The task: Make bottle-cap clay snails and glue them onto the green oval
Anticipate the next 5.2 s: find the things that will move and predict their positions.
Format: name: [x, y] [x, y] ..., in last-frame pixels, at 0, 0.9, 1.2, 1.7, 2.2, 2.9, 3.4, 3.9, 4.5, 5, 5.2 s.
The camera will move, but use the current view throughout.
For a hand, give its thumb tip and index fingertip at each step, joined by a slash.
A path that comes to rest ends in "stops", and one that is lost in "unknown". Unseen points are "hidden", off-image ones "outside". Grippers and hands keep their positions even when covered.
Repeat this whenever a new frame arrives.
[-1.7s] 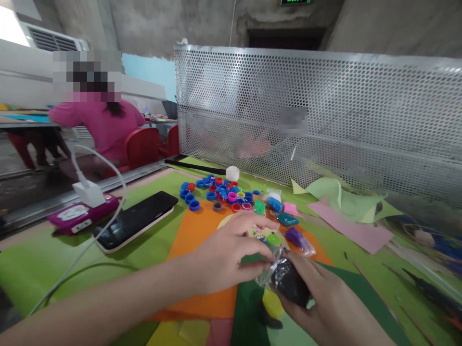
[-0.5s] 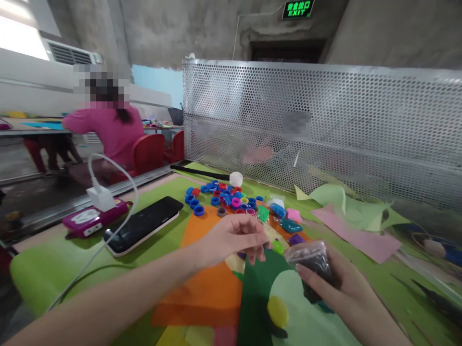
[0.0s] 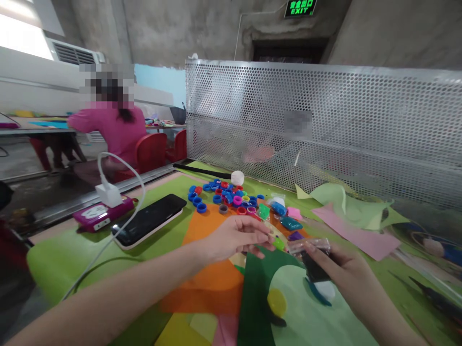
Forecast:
plastic bag of black clay: [313, 261] [296, 283] [296, 279] [301, 278] [352, 262] [343, 249] stops
tiny piece of black clay: hidden hidden hidden hidden hidden hidden hidden hidden [289, 290] [284, 277] hidden
left hand: [272, 239]/[269, 234] [280, 272]/[265, 285] [278, 268]/[267, 283] [278, 276]/[278, 272] [269, 264]/[274, 254] [275, 254]/[279, 254] [296, 311]/[300, 268] [292, 301]/[301, 251] [284, 297]/[289, 233] [286, 287]/[287, 239] [286, 282]/[294, 273]
right hand: [302, 242]/[297, 253] [292, 262]/[271, 248] [293, 262]/[271, 258] [292, 262]/[281, 268] [337, 233]/[340, 237] [272, 269]/[273, 266] [295, 283]/[309, 315] [286, 291]/[299, 324] [298, 282]/[300, 299] [296, 281]/[294, 281] [300, 282]/[296, 282]

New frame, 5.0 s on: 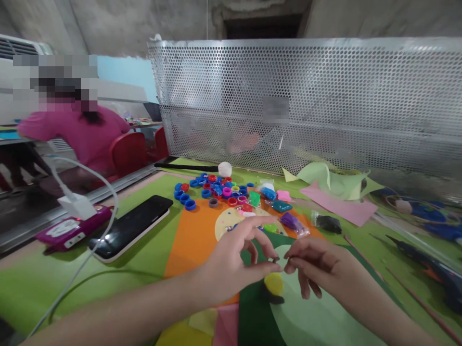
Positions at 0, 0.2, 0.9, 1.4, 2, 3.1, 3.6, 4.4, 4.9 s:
left hand: [279, 270]/[276, 223] [278, 265]/[285, 255] [269, 245]/[267, 257] [267, 254]/[277, 252] [269, 255]/[270, 264] [263, 256]/[262, 258] [260, 256]/[266, 257] [272, 268]/[274, 268] [269, 257]/[272, 263]
right hand: [288, 261]/[287, 261] [292, 261]/[288, 262] [286, 265]/[291, 276] [288, 260]/[279, 267] [286, 266]/[299, 282] [296, 266]/[282, 268] [295, 261]/[283, 265] [281, 280]/[278, 265] [277, 292]/[278, 283]

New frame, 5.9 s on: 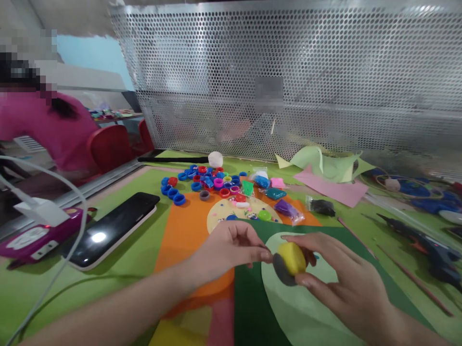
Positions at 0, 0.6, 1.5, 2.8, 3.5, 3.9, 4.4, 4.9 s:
yellow bottle-cap snail with black clay body: [289, 261] [286, 260] [286, 260] [288, 263] [289, 262] [287, 258] [281, 252] [281, 247]
left hand: [275, 257]/[258, 253] [270, 244]/[253, 244] [273, 241]/[268, 243] [265, 229]/[265, 243] [270, 236]/[262, 239] [258, 219]/[270, 235] [257, 228]/[267, 235] [260, 228]/[271, 247]
right hand: [298, 268]/[291, 245] [292, 273]/[288, 247] [290, 270]/[287, 248] [292, 276]/[288, 252] [292, 276]/[290, 252] [291, 271]/[290, 248] [284, 265]/[291, 246] [283, 259]/[292, 245]

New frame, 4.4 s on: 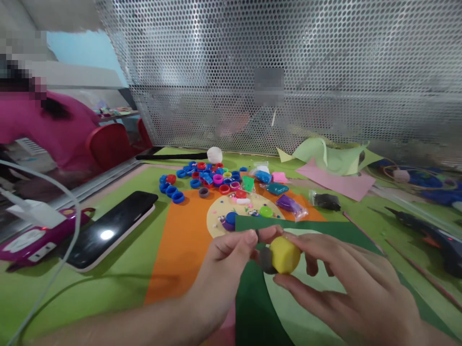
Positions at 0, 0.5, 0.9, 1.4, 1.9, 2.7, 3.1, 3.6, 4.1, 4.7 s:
yellow bottle-cap snail with black clay body: [282, 256] [282, 249] [289, 246] [290, 246] [288, 246] [307, 226] [289, 262] [293, 269] stops
tiny piece of black clay: [258, 234] [260, 235] [267, 235] [270, 236] [267, 237] [287, 214] [269, 253] hidden hidden hidden
left hand: [256, 228]/[267, 234] [258, 228]/[272, 248] [275, 247]/[271, 233] [273, 249]/[269, 246] [256, 218]/[266, 232] [274, 260]/[285, 266] [249, 228]/[263, 213] [278, 270]/[287, 236] [282, 273]/[286, 236] [295, 273]/[301, 241]
right hand: [285, 270]/[293, 247] [285, 261]/[294, 245] [290, 258]/[299, 245] [289, 258]/[297, 240] [289, 257]/[296, 241] [307, 227]/[312, 218] [288, 260]/[289, 255] [279, 278]/[285, 269] [279, 282]/[292, 276] [290, 275]/[308, 276]

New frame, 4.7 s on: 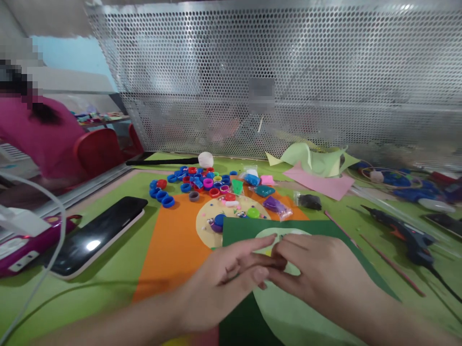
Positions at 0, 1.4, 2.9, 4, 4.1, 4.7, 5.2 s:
tiny piece of black clay: hidden hidden [257, 258] [255, 240] [256, 240] hidden hidden
tiny piece of black clay: hidden [267, 254] [252, 234] [252, 248] stops
left hand: [268, 265]/[278, 238] [259, 259]/[251, 214] [254, 232]/[244, 213] [254, 243]/[251, 217] [255, 242]/[251, 216] [255, 243]/[252, 217] [256, 248]/[250, 213]
right hand: [266, 268]/[287, 270] [270, 252]/[281, 251] [277, 264]/[275, 263] [279, 261]/[273, 242] [279, 262]/[274, 243] [280, 262]/[270, 247] [285, 260]/[271, 249]

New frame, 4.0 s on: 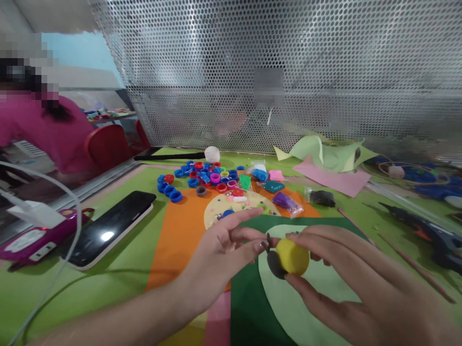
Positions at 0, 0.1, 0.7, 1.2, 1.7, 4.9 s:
yellow bottle-cap snail with black clay body: [290, 257] [291, 257] [293, 254] [293, 252] [292, 253] [283, 232]
left hand: [268, 240]/[262, 213] [268, 239]/[262, 212] [269, 241]/[264, 213] [271, 247]/[262, 209] [275, 253]/[256, 211] unknown
right hand: [295, 261]/[289, 241] [296, 262]/[290, 242] [298, 262]/[284, 246] [303, 261]/[286, 247] [300, 265]/[285, 246] [296, 251]/[285, 238]

